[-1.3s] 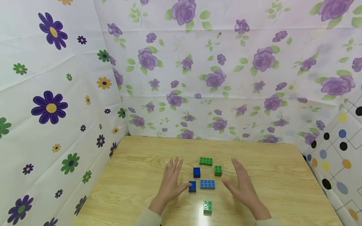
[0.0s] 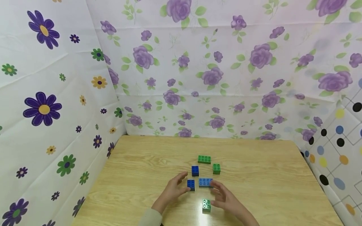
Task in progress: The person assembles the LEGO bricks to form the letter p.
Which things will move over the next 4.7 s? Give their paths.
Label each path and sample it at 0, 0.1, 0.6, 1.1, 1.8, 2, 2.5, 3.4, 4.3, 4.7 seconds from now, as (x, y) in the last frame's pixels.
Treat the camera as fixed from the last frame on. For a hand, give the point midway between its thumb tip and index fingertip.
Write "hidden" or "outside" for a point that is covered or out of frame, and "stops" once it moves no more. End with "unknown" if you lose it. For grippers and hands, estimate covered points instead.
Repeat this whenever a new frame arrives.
green square LEGO brick: (206, 206) (206, 206) (206, 206) (206, 206) (207, 205) (208, 204) (208, 197) (206, 194) stops
dark blue square LEGO brick: (191, 185) (191, 185) (191, 185) (191, 185) (191, 185) (191, 185) (191, 185) (190, 184) (194, 182) (199, 183)
left hand: (187, 178) (187, 179) (188, 180) (188, 182) (188, 183) (188, 182) (188, 183) (188, 181) (191, 179) (196, 180)
right hand: (208, 187) (208, 189) (206, 194) (204, 198) (205, 201) (206, 200) (206, 192) (204, 190) stops

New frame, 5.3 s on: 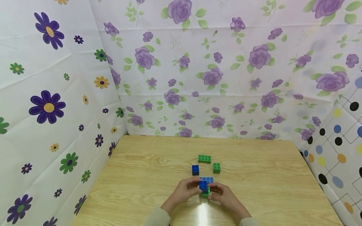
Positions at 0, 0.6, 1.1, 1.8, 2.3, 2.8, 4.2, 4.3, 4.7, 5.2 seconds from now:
right hand: (205, 188) (205, 188) (205, 189) (205, 189) (205, 189) (205, 189) (208, 174) (207, 175) (205, 176) (205, 178)

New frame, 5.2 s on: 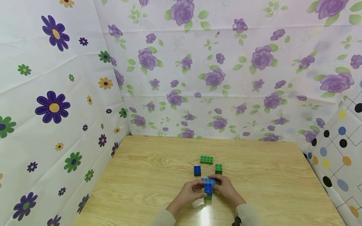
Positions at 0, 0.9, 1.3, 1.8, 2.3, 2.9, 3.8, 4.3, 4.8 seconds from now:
light blue long LEGO brick: (209, 181) (213, 181) (217, 179) (217, 178) (215, 183) (212, 186) stops
right hand: (206, 179) (211, 179) (214, 176) (215, 175) (213, 179) (210, 182) (209, 183) stops

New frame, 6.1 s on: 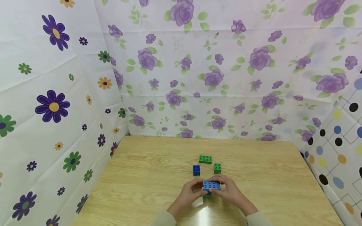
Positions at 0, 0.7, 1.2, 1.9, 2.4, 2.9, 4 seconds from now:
right hand: (205, 182) (207, 179) (207, 170) (203, 165) (198, 164) (196, 166) (196, 166)

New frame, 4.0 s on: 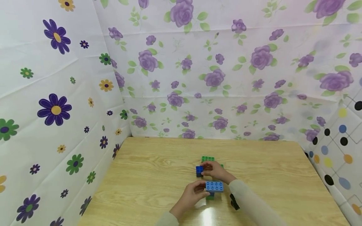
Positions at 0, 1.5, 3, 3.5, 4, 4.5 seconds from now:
dark blue square LEGO brick: (200, 171) (209, 169) (213, 178) (212, 181) stops
right hand: (198, 167) (208, 166) (212, 174) (211, 177) stops

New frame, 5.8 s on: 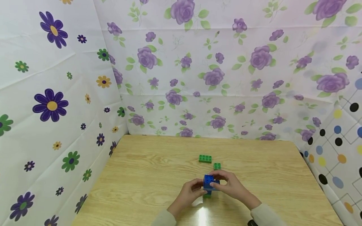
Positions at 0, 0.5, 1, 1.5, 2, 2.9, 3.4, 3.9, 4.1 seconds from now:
right hand: (207, 177) (207, 177) (206, 177) (207, 177) (207, 178) (207, 178) (207, 177) (216, 165) (217, 161)

